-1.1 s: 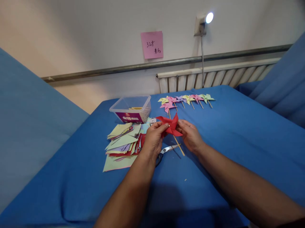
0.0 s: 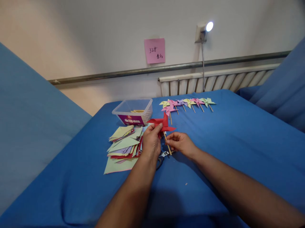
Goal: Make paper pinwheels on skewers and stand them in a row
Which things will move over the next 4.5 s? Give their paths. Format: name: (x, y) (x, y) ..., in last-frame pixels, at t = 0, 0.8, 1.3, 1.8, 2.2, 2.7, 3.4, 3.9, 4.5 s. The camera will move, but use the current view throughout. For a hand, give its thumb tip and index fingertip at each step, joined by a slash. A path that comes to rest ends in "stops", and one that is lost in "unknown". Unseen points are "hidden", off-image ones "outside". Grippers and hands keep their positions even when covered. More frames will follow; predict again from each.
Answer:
red paper pinwheel on a skewer: (163, 126) (164, 126) (164, 126) (165, 126) (162, 125) (178, 112) stops
left hand: (163, 124)/(160, 126) (165, 124)/(164, 125) (165, 124)/(163, 125) (166, 125)/(163, 125) (163, 124)/(161, 125) (164, 124)/(161, 122) (169, 128)/(167, 127) (170, 129)/(168, 128) (147, 120)/(144, 119)
right hand: (164, 141)/(167, 141) (164, 142)/(168, 141) (164, 142)/(167, 141) (164, 143)/(167, 142) (164, 142)/(168, 142) (180, 125)/(181, 128) (184, 118)/(184, 119) (183, 117)/(184, 118) (168, 137)/(167, 137)

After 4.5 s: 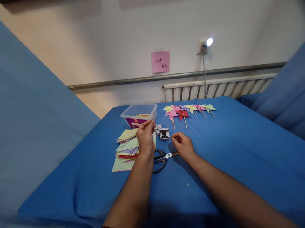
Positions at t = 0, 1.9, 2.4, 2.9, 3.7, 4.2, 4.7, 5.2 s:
wooden skewer: hidden hidden hidden hidden (178, 127) (173, 146) (171, 154) (173, 154)
right hand: (172, 139)/(171, 139) (168, 143)/(168, 144) (167, 142)/(168, 144) (167, 142)/(168, 144) (175, 129)/(173, 131) (168, 139)/(170, 142) (169, 145)/(168, 145) (168, 146)/(168, 145)

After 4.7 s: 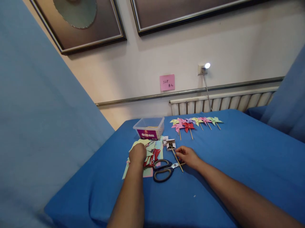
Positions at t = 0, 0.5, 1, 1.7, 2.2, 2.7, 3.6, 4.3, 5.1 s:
yellow pinwheel paper: (141, 143) (142, 142) (148, 139) (173, 144) (181, 140) (181, 137) (175, 139) (178, 140) (178, 140)
left hand: (145, 146)/(145, 148) (142, 146)/(143, 149) (149, 141)/(148, 144) (165, 146)/(168, 143) (172, 142)/(168, 134) (182, 140)/(181, 139) (176, 140)/(175, 136) (180, 143)/(180, 138) (181, 143)/(180, 138)
right hand: (176, 154)/(176, 154) (176, 155)/(175, 154) (176, 155)/(175, 154) (178, 145)/(179, 151) (184, 139)/(183, 138) (187, 136)/(185, 137) (180, 145)/(180, 146) (183, 143)/(184, 146) (183, 144)/(184, 147)

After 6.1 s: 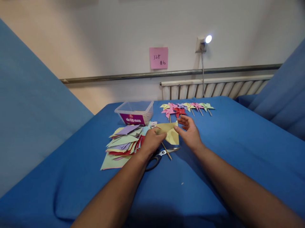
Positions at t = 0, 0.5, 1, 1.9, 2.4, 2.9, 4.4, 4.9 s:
yellow pinwheel paper: (169, 132) (171, 141) (170, 131) (167, 131) (162, 128) (164, 129) (164, 131) (169, 137)
left hand: (167, 135)/(165, 135) (170, 142)/(170, 136) (170, 133)/(168, 134) (168, 132)/(165, 135) (161, 128)/(160, 129) (167, 132)/(163, 134) (167, 133)/(164, 136) (167, 139)/(163, 142)
right hand: (174, 127)/(180, 117) (170, 140)/(169, 132) (172, 131)/(175, 126) (173, 130)/(174, 125) (168, 139)/(166, 132) (171, 133)/(172, 136) (170, 136)/(171, 138) (172, 131)/(173, 122)

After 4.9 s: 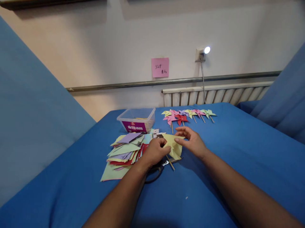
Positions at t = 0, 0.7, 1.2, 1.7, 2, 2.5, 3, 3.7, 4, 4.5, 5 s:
yellow pinwheel paper: (173, 146) (173, 142) (173, 141) (171, 142) (165, 138) (168, 139) (170, 140) (170, 141) (172, 141) (173, 153) (173, 142)
left hand: (171, 148)/(167, 151) (172, 142)/(170, 142) (173, 143)/(172, 142) (170, 142)/(170, 139) (164, 138)/(165, 133) (170, 141)/(168, 140) (172, 142)/(171, 140) (173, 143)/(171, 141) (172, 143)/(169, 144) (171, 155)/(170, 155) (174, 142)/(171, 142)
right hand: (175, 140)/(176, 130) (173, 141)/(175, 138) (173, 139)/(176, 138) (174, 142)/(177, 131) (173, 149)/(168, 142) (174, 143)/(175, 146) (176, 142)/(177, 145) (175, 142)/(177, 146) (176, 140)/(178, 136) (174, 152)/(171, 142) (176, 140)/(178, 135)

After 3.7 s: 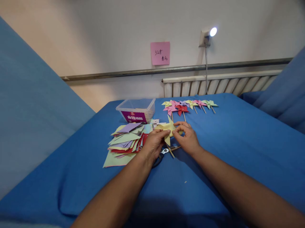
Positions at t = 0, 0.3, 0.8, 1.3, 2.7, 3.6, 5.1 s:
wooden skewer: (171, 151) (171, 151) (171, 151) (171, 151) (171, 151) (171, 151) (166, 144)
yellow pinwheel paper: (169, 130) (170, 130) (172, 142) (172, 131) (164, 128) (169, 129) (152, 117)
left hand: (172, 132)/(170, 130) (171, 132)/(168, 133) (170, 144)/(168, 143) (172, 131)/(170, 131) (164, 128)/(164, 123) (170, 131)/(167, 131) (153, 119)/(151, 120)
right hand: (174, 132)/(176, 135) (175, 129)/(177, 125) (173, 141)/(169, 131) (175, 129)/(177, 125) (169, 140)/(166, 134) (174, 132)/(175, 135) (165, 149)/(163, 146)

